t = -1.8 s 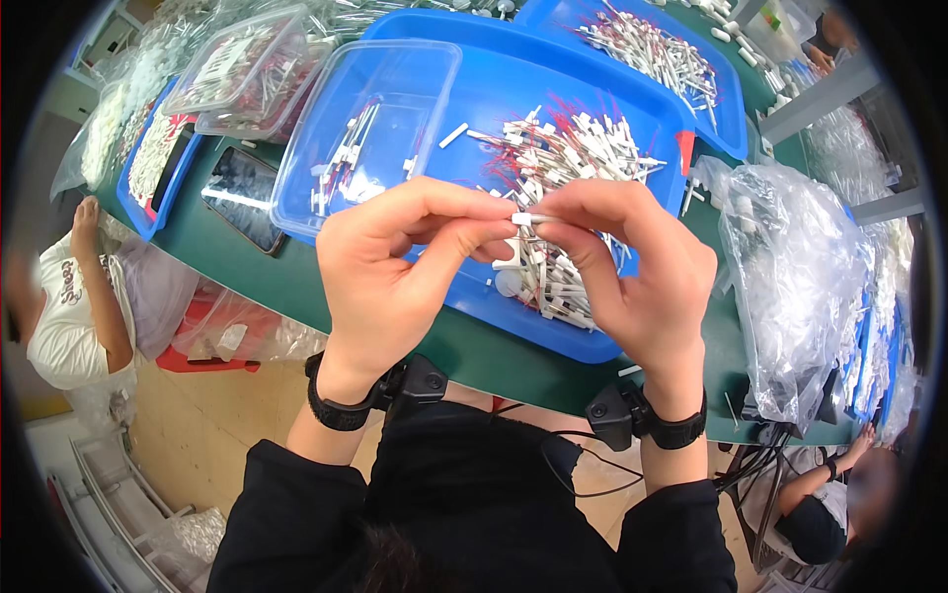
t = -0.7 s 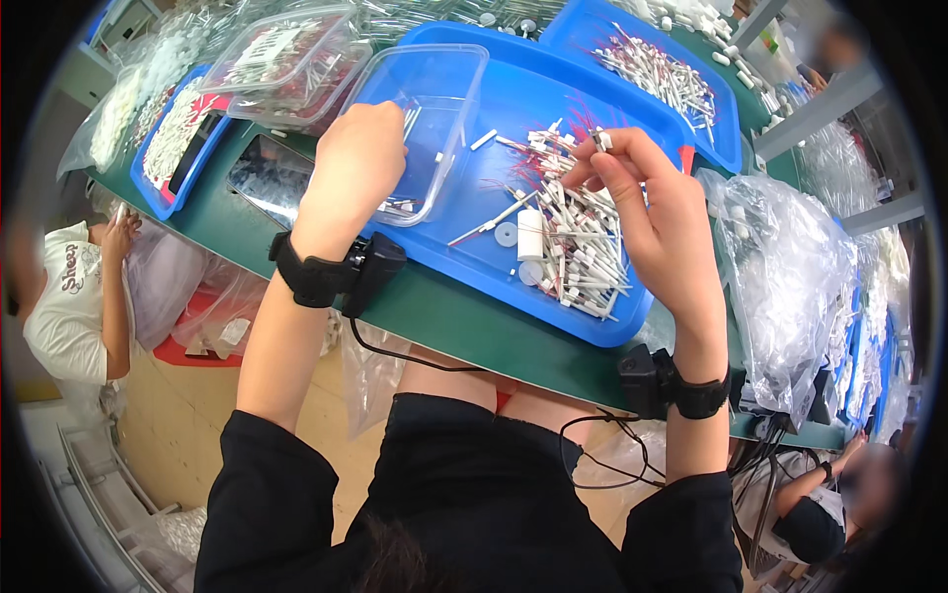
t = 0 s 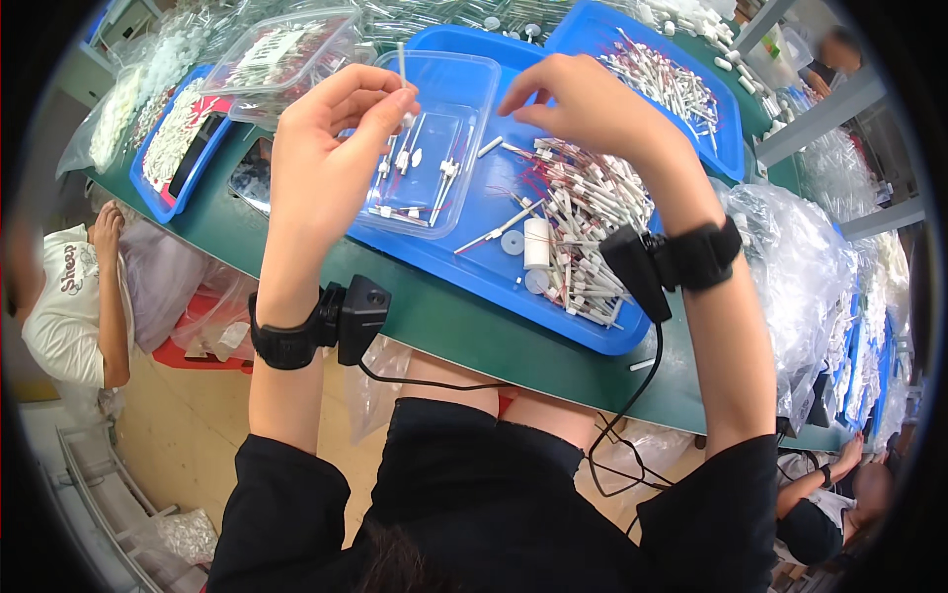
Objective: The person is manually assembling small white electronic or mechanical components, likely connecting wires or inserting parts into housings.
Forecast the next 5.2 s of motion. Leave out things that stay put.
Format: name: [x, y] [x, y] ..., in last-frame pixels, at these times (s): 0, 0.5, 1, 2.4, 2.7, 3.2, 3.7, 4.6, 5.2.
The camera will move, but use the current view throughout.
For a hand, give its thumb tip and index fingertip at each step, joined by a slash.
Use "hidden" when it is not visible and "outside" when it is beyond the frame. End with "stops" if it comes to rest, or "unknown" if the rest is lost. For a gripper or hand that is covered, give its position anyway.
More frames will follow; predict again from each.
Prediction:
white rod with collar and red wire: [404, 86] [430, 120] [564, 188] [566, 234] hidden hidden hidden hidden hidden
short white sleeve tube: [490, 147] [528, 81] [627, 187] [589, 232] hidden hidden hidden hidden hidden
white rod with collar and red wire: hidden hidden hidden hidden hidden [430, 128] [485, 156] [567, 212] [592, 210]
short white sleeve tube: hidden hidden hidden hidden hidden hidden hidden [640, 220] [613, 217]
left hand: [405, 94]/[404, 98] [439, 129]/[458, 124] [529, 192]/[551, 179] [524, 221]/[551, 205] [388, 131]/[384, 123] [410, 146]/[402, 141] [467, 167]/[466, 151] [536, 212]/[543, 197] [559, 218]/[570, 193]
right hand: [515, 112]/[507, 104] [542, 83]/[546, 73] [632, 197]/[613, 176] [591, 239]/[589, 200] [632, 189]/[634, 155] [528, 130]/[524, 122] [538, 70]/[549, 67] [643, 225]/[645, 211] [622, 221]/[628, 212]

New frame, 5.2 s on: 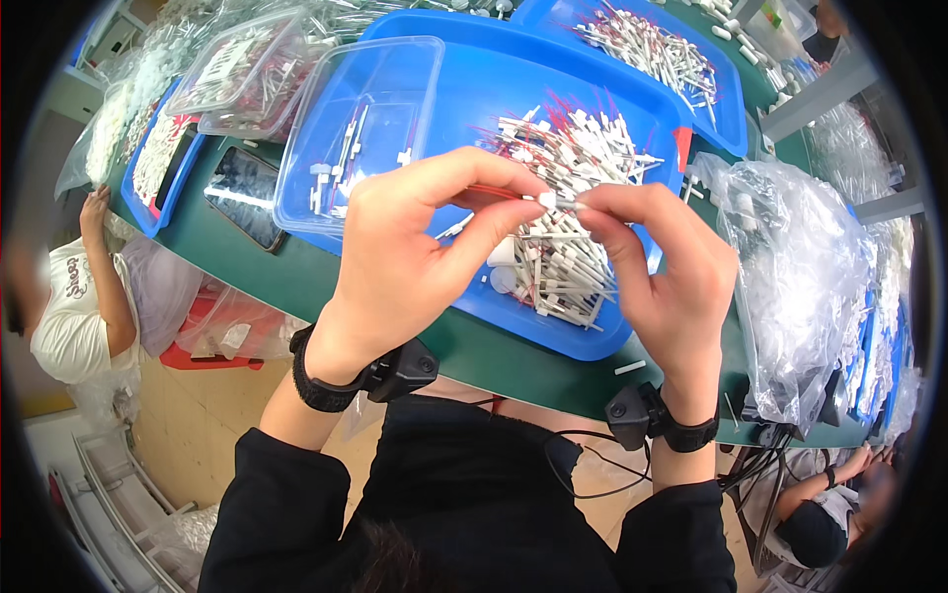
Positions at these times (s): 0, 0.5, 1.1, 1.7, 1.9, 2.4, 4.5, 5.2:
white rod with collar and red wire: [554, 200] [547, 218] [549, 240] [540, 242] [532, 232] [523, 240] hidden hidden
short white sleeve tube: [581, 206] [575, 221] [578, 241] [575, 247] [569, 235] [557, 246] hidden hidden
left hand: [516, 211]/[527, 182] [507, 220]/[523, 203] [506, 236]/[516, 223] [497, 239]/[508, 226] [493, 229]/[497, 217] [476, 241]/[489, 226] [375, 133]/[355, 127] [375, 149]/[368, 146]
right hand: [592, 210]/[598, 201] [588, 228]/[583, 210] [594, 252]/[592, 233] [575, 250]/[593, 214] [596, 253]/[604, 249] [588, 253]/[573, 256] [589, 78]/[576, 83] [512, 102]/[520, 88]

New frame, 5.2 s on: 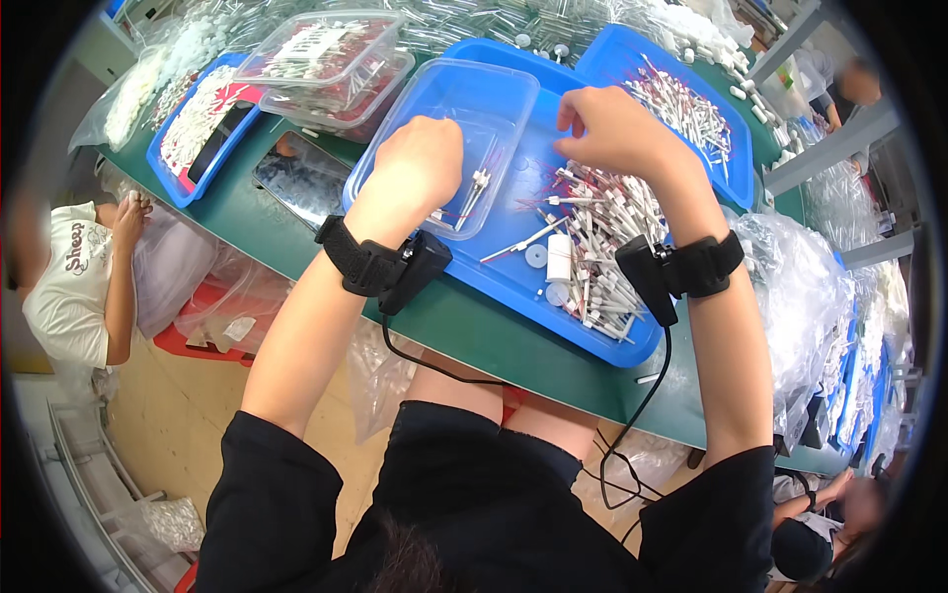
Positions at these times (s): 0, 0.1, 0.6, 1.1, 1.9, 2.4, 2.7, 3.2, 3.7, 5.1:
white rod with collar and red wire: hidden hidden hidden [440, 132] [455, 142] [519, 165] [595, 199] [588, 194] [611, 250] hidden
short white sleeve tube: hidden hidden hidden [585, 109] [631, 210] [651, 218] [638, 237] [629, 240] [622, 256] hidden
white rod with collar and red wire: hidden hidden hidden hidden hidden hidden hidden hidden [495, 162] [455, 154]
short white sleeve tube: hidden hidden hidden [579, 141] [579, 141] [579, 141] [579, 141] [579, 141] [579, 141] [558, 138]
left hand: [439, 163]/[430, 159] [445, 162]/[434, 156] [444, 166]/[432, 153] [432, 160]/[419, 144] [443, 158]/[429, 149] [586, 208]/[610, 197] [569, 147]/[587, 151] [550, 154]/[558, 147] [590, 244]/[596, 235] [426, 170]/[422, 165]
right hand: [568, 142]/[573, 130] [576, 142]/[575, 136] [583, 175]/[596, 162] [589, 118]/[598, 109] [634, 225]/[641, 216] [652, 236]/[647, 210] [640, 252]/[638, 228] [630, 256]/[627, 234] [615, 261]/[634, 248] [565, 141]/[572, 133]

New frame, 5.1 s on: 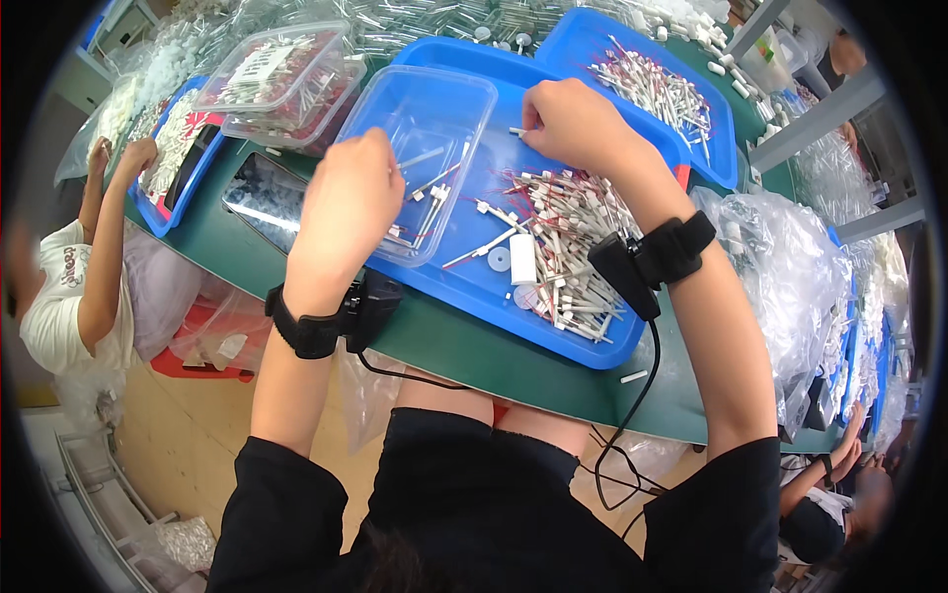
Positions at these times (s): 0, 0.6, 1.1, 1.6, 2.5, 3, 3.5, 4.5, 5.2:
white rod with collar and red wire: [415, 160] [534, 198] [580, 239] [595, 240] [597, 274] [587, 244] hidden hidden hidden
short white sleeve tube: [520, 132] [630, 182] [611, 238] [621, 240] [628, 282] hidden hidden hidden hidden
white rod with collar and red wire: [431, 184] [431, 184] [431, 184] [431, 184] [431, 184] [431, 184] [431, 184] [434, 180] [438, 165]
left hand: [388, 179]/[383, 174] [487, 208]/[511, 194] [559, 237]/[578, 228] [558, 241]/[570, 221] [549, 263]/[560, 254] [553, 244]/[550, 216] unknown
right hand: [531, 134]/[538, 125] [632, 198]/[612, 168] [623, 245]/[616, 228] [614, 254]/[617, 241] [596, 298]/[619, 268] [575, 274]/[584, 253] [631, 164]/[635, 159] [543, 185]/[537, 166] [551, 132]/[556, 123]

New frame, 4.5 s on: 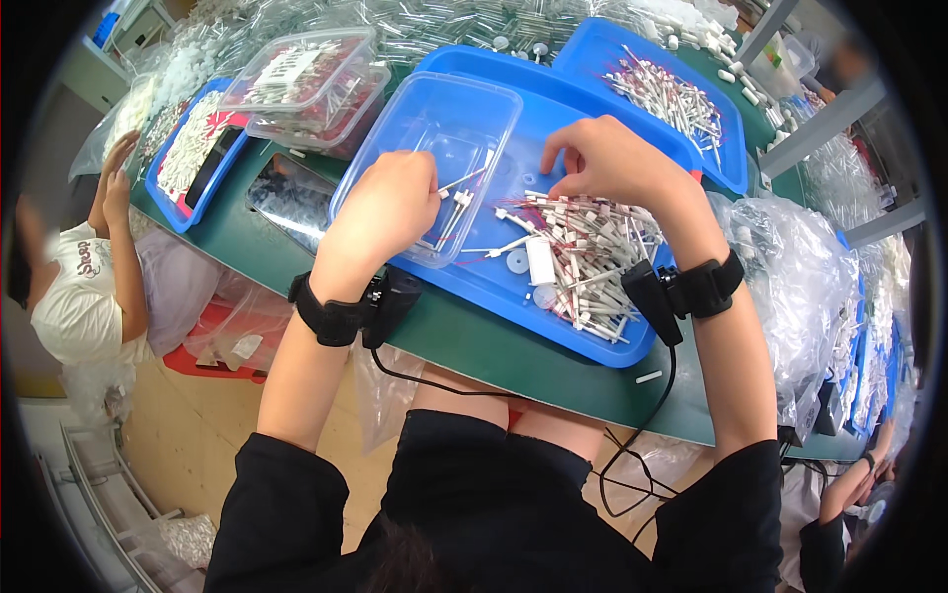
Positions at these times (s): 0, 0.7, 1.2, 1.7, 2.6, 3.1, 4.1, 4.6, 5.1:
white rod with collar and red wire: [453, 184] [459, 167] [535, 197] [567, 230] [568, 281] [565, 351] [568, 210] [563, 160] [543, 182]
short white sleeve tube: hidden [563, 118] [626, 194] [587, 231] [585, 277] [580, 350] hidden hidden hidden
white rod with collar and red wire: hidden hidden hidden hidden hidden hidden hidden [455, 159] [438, 144]
left hand: [428, 195]/[424, 189] [423, 170]/[423, 161] [494, 201]/[501, 187] [536, 239]/[542, 216] [524, 276]/[538, 266] [532, 348]/[536, 333] [461, 194]/[451, 185] [455, 167]/[448, 151] [436, 144]/[435, 135]
right hand: [558, 189]/[553, 171] [567, 137]/[572, 128] [628, 206]/[610, 182] [608, 237]/[595, 222] [591, 286]/[597, 267] [566, 354]/[578, 334] [589, 215]/[587, 200] [596, 171]/[595, 157] [674, 190]/[674, 181]

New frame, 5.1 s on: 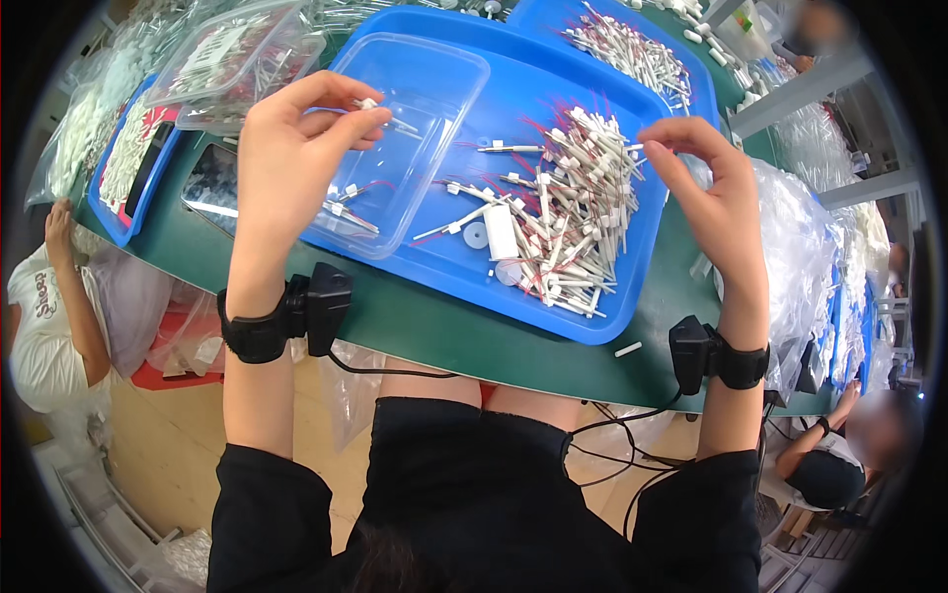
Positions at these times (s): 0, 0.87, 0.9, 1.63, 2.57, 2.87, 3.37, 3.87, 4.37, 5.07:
white rod with collar and red wire: [381, 113] [336, 154] [339, 152] [339, 166] [407, 198] [443, 189] [475, 208] [528, 223] [537, 245] [534, 200]
short white sleeve tube: hidden hidden hidden [579, 257] [497, 193] [557, 204] [545, 215] [560, 221] [553, 243] hidden
pile of white wired rods: [575, 205] [569, 185] [573, 180] [574, 162] stops
thick white cylinder: [501, 233] [503, 218] [505, 212] [482, 178] stops
left hand: [378, 113]/[376, 103] [326, 154]/[329, 137] [327, 155]/[330, 138] [326, 170]/[328, 152] [403, 205]/[429, 183] [430, 186]/[465, 175] [467, 205]/[498, 195] [492, 229]/[499, 208] [496, 254]/[512, 224] [371, 168]/[371, 152]
right hand: [651, 152]/[650, 142] [589, 221]/[569, 172] [593, 217]/[574, 168] [586, 268]/[591, 256] [509, 210]/[518, 193] [564, 222]/[550, 186] [558, 229]/[547, 202] [575, 231]/[569, 213] [552, 243]/[549, 231] [549, 223]/[553, 221]

